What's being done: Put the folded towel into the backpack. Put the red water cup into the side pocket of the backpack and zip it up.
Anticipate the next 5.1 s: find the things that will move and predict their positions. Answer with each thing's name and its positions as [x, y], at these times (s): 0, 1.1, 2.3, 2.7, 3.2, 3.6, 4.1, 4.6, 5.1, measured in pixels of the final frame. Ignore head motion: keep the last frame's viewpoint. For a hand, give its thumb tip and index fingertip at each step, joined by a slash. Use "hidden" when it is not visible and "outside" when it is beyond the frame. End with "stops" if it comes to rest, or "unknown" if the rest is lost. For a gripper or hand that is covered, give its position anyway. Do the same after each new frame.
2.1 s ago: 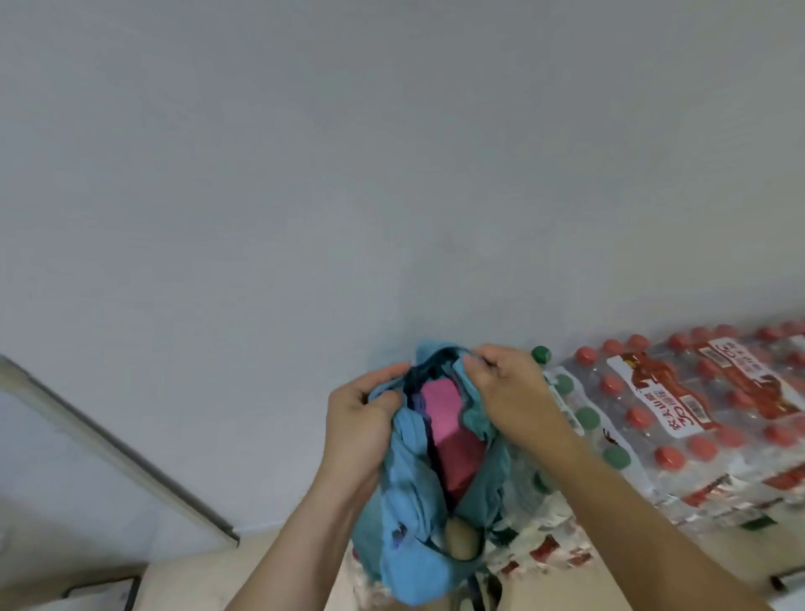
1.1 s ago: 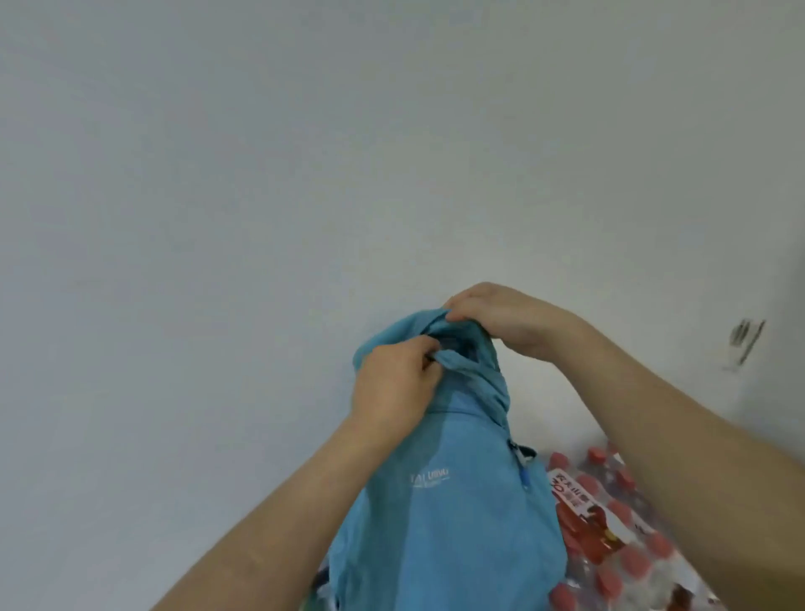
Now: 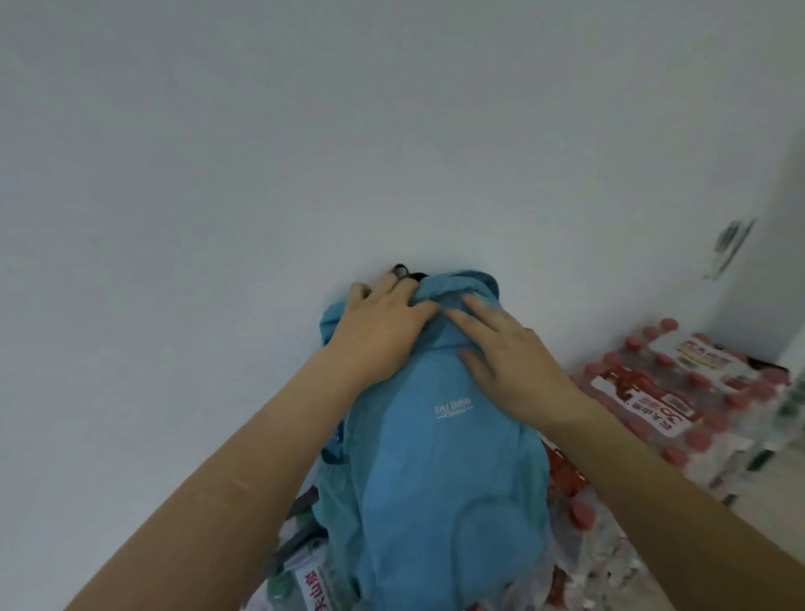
light blue backpack: [434, 454] hidden hidden hidden [399, 433] [399, 433] [399, 433] [438, 454] [405, 468]
red water cup: hidden outside outside outside outside outside [513, 521] [330, 315] [278, 379]
left hand: [420, 322]/[435, 299] outside outside outside outside outside/[677, 570] outside/[361, 604] [335, 488]/[346, 469] [312, 492]/[313, 480]
right hand: [461, 347]/[447, 301] outside outside outside outside/[752, 306] [717, 530]/[612, 428] [463, 459]/[452, 401] [293, 322]/[356, 207] [281, 379]/[345, 251]

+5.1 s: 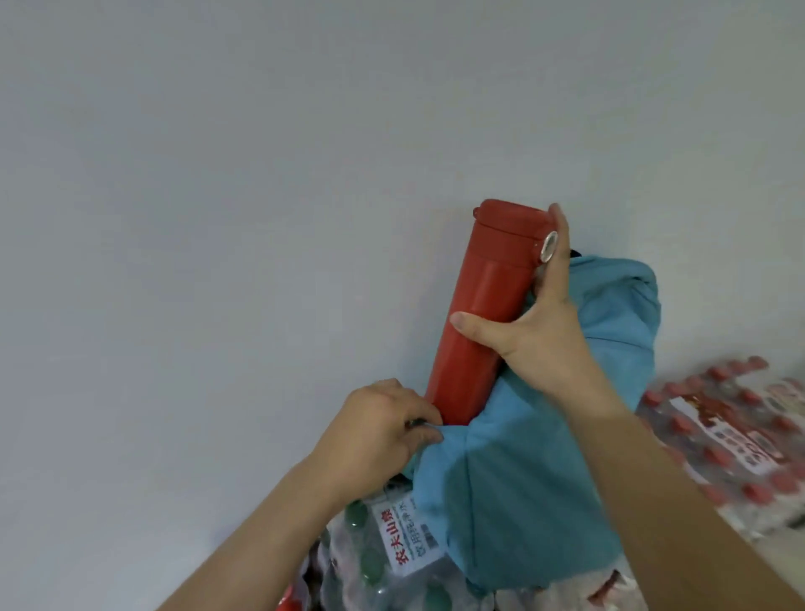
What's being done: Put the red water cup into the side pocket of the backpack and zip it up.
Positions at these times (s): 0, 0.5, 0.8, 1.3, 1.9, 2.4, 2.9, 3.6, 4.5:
light blue backpack: [535, 435] [535, 439] [535, 439] [550, 450] [559, 451] [553, 466] [556, 460] [589, 433] [599, 437]
red water cup: [485, 315] [461, 331] [432, 353] [463, 365] [484, 366] [475, 380] [466, 391] [506, 395] [519, 378]
left hand: [446, 435]/[446, 424] [450, 401]/[437, 358] [463, 402]/[445, 343] [439, 465]/[436, 420] [418, 424]/[443, 418] [463, 468]/[471, 458] [457, 449]/[467, 441] [461, 471]/[458, 465] [545, 408]/[513, 311]
right hand: [453, 318]/[556, 202] [446, 328]/[501, 231] [434, 330]/[461, 204] [447, 313]/[452, 251] [467, 312]/[475, 247] [452, 305]/[488, 281] [438, 327]/[457, 282] [482, 345]/[465, 293] [529, 378]/[510, 295]

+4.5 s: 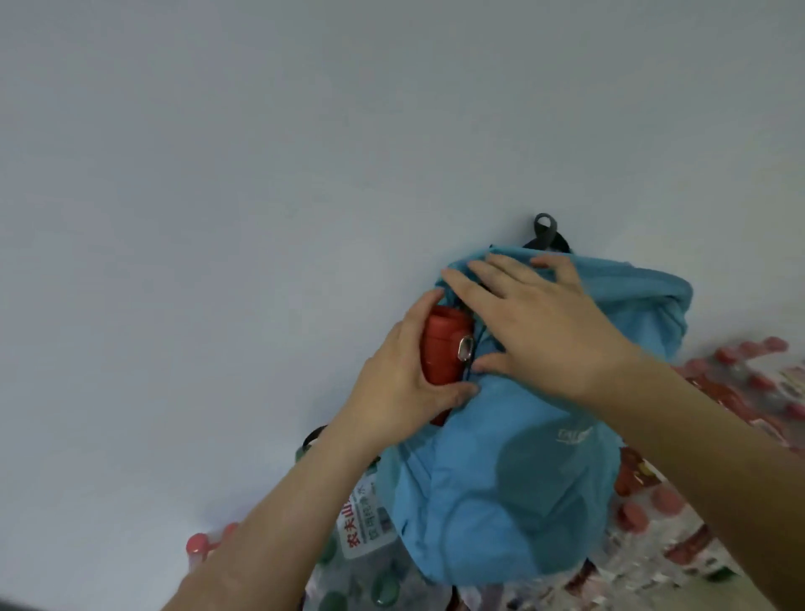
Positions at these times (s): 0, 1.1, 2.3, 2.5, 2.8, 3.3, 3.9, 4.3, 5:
light blue backpack: [528, 422] [534, 423] [435, 378] [452, 389] [491, 422] [489, 428] [480, 417] [472, 430] [469, 438]
red water cup: [444, 359] [447, 397] [686, 416] [686, 366] [596, 339] [643, 298] stops
left hand: [479, 391]/[447, 287] [459, 282]/[467, 256] [571, 40]/[480, 28] [521, 125]/[475, 157] [441, 238]/[452, 233] [355, 402]/[378, 365] [418, 346]/[436, 353] [392, 360]/[414, 378] [452, 346]/[432, 340]
right hand: [466, 359]/[445, 271] [534, 348]/[564, 275] outside [595, 101]/[563, 15] [526, 319]/[517, 279] [529, 307]/[503, 298] [496, 328]/[477, 332] [459, 359]/[451, 352] [476, 356]/[491, 368]

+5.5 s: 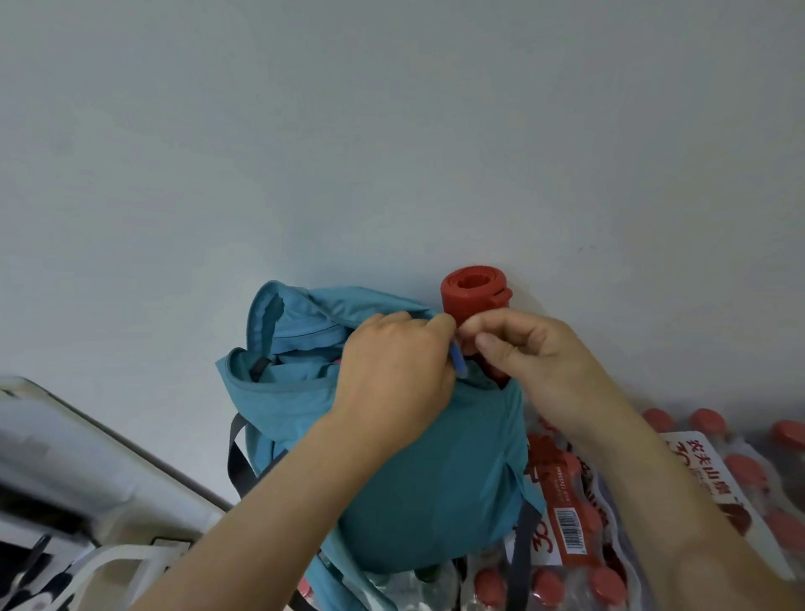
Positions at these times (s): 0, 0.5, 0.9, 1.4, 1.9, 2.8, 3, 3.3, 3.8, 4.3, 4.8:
light blue backpack: [396, 454] [400, 444] [391, 443] [403, 450] [410, 435] [408, 410] [407, 403] [391, 405] [398, 395] [391, 402] [360, 428]
left hand: [447, 348]/[434, 362] [431, 312]/[407, 341] [453, 278]/[413, 323] [454, 328]/[450, 307] [411, 305]/[459, 284] [430, 210]/[394, 264] [384, 194]/[371, 244] [396, 158]/[370, 199] [355, 140]/[338, 182] [303, 180]/[297, 222] [315, 245]/[298, 279]
right hand: [472, 340]/[456, 335] [474, 340]/[472, 347] [450, 336]/[447, 326] [467, 311]/[450, 311] [475, 275]/[470, 308] [452, 272]/[446, 281] [471, 264]/[462, 271] [403, 243]/[390, 245] [372, 200]/[347, 216] [375, 191]/[366, 179] [346, 261]/[328, 258]

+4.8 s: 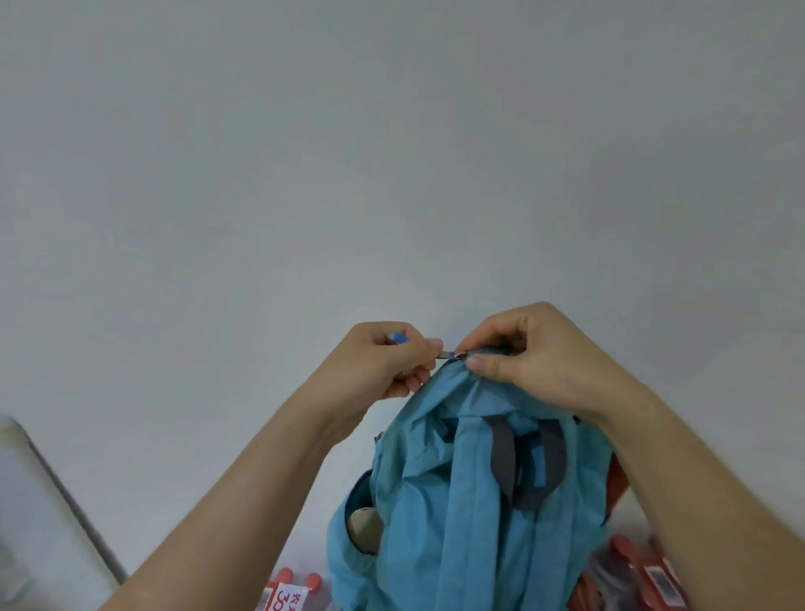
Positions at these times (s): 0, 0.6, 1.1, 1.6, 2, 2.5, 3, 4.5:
light blue backpack: [472, 498] [467, 530] [479, 574] [495, 580] [497, 577] [495, 550] [505, 520] [590, 513]
red water cup: [615, 483] [615, 483] [615, 483] [615, 483] [615, 483] [615, 483] [704, 558] hidden
left hand: [444, 343]/[435, 367] [460, 382]/[443, 404] [475, 445]/[448, 466] [450, 487]/[428, 505] [465, 488]/[476, 440] [463, 420]/[485, 407] [678, 492]/[671, 469] [494, 353]/[519, 320]
right hand: [463, 359]/[453, 355] [469, 404]/[490, 415] [491, 404]/[484, 382] [542, 442]/[552, 458] [512, 423]/[517, 430] [635, 452]/[680, 414] [666, 507]/[705, 512] [702, 385]/[698, 408]

